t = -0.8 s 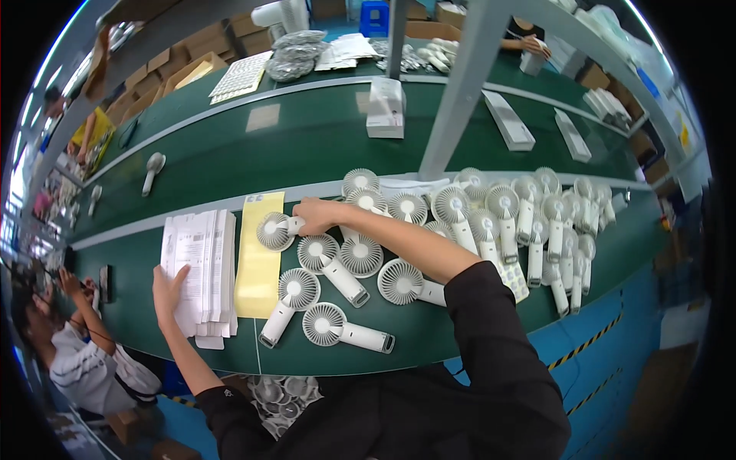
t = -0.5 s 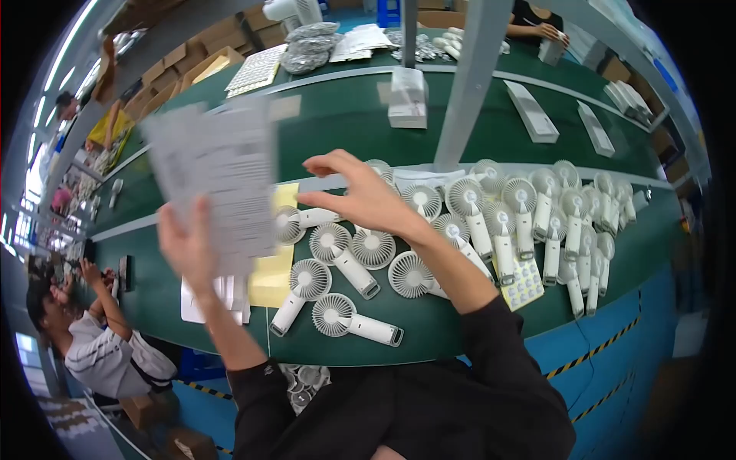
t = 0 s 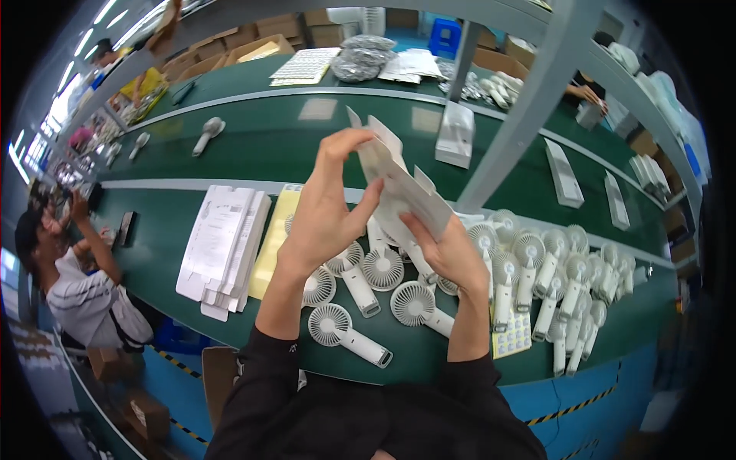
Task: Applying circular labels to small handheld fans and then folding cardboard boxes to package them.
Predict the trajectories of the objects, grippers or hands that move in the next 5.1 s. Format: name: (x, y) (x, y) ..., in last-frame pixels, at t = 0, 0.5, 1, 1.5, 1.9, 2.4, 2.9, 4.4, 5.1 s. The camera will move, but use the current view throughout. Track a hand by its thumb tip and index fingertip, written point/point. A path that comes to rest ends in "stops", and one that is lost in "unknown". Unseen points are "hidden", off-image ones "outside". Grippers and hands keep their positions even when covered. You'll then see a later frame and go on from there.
white cardboard packaging box: (399, 190) (410, 190) (403, 215) (393, 206) (383, 216) (377, 224) (368, 220) (462, 138) (462, 138)
white cardboard packaging box: (214, 245) (214, 245) (214, 245) (214, 245) (214, 245) (214, 245) (214, 245) (375, 166) (327, 227)
left hand: (378, 181)/(361, 129) (388, 248)/(361, 172) (373, 210)/(371, 182) (362, 227)/(336, 172) (377, 241)/(332, 187) (393, 248)/(363, 201) (373, 240)/(352, 193) (354, 185)/(316, 141) (309, 258)/(282, 219)
right hand: (409, 221)/(401, 192) (389, 245)/(422, 175) (418, 214)/(420, 186) (389, 244)/(399, 203) (381, 227)/(382, 196) (391, 237)/(379, 201) (373, 254)/(370, 196) (378, 213)/(368, 189) (361, 265)/(360, 188)

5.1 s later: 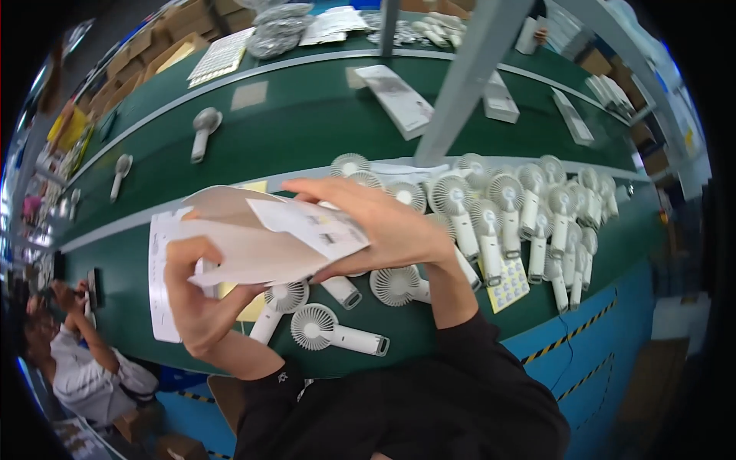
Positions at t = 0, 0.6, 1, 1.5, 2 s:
white cardboard packaging box: (274, 236) (258, 182) (296, 201) (262, 184) (299, 212)
left hand: (265, 279)/(218, 250) (264, 210)/(239, 182) (302, 243)/(255, 174) (272, 205)/(234, 164) (249, 267)/(263, 176)
right hand: (324, 269)/(296, 184) (363, 159)/(394, 98) (327, 244)/(329, 151) (431, 162)/(407, 95) (338, 233)/(329, 156)

